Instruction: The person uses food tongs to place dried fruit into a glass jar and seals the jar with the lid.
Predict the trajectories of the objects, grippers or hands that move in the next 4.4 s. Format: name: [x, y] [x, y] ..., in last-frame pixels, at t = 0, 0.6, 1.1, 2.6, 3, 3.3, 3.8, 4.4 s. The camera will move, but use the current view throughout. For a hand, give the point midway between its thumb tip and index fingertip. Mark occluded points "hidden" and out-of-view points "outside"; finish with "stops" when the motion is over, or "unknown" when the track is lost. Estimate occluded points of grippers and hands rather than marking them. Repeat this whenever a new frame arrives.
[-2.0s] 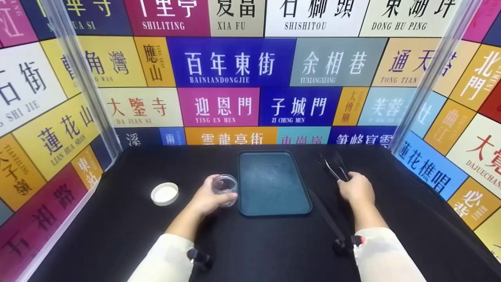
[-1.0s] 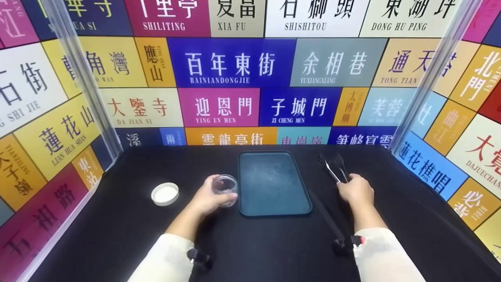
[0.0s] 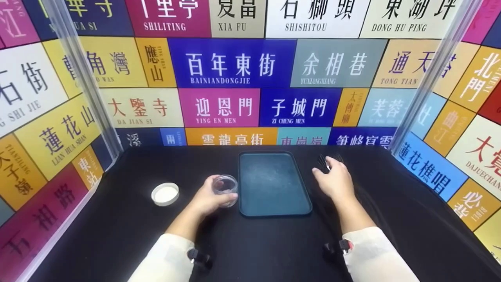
white round jar lid: [164, 193] [164, 193] [164, 193] [164, 193] [164, 193] [164, 193] [167, 189] [178, 183]
left hand: [232, 182] [233, 182] [231, 183] [212, 177] [197, 171] [183, 167] [174, 180] [185, 176]
right hand: [326, 159] [294, 163] [262, 174] [231, 183] stops

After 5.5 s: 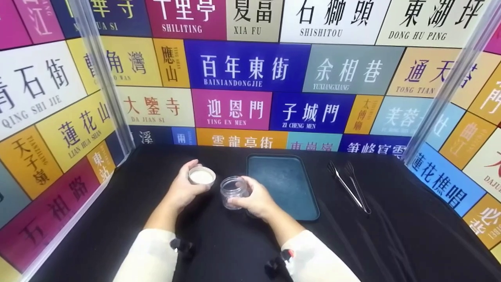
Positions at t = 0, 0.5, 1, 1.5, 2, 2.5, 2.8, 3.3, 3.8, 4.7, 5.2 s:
clear glass jar: [233, 193] [238, 185] stops
white round jar lid: [202, 177] [209, 177] [209, 175] [211, 173] [214, 172] [225, 175] [227, 177] [228, 179] stops
left hand: [209, 170] [216, 171] [216, 170] [216, 170] [220, 167] [230, 169] [233, 170] [235, 173] stops

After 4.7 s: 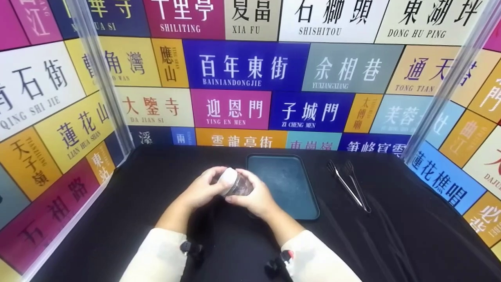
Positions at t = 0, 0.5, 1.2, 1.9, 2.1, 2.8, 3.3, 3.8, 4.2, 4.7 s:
clear glass jar: [241, 185] [241, 185] [241, 185] [242, 185] [242, 186] [240, 187] [242, 184] [234, 186] [231, 190] [230, 196]
left hand: [234, 171] [235, 175] [235, 174] [236, 170] [236, 173] [236, 181] [231, 174] [233, 174] [233, 177] [233, 184]

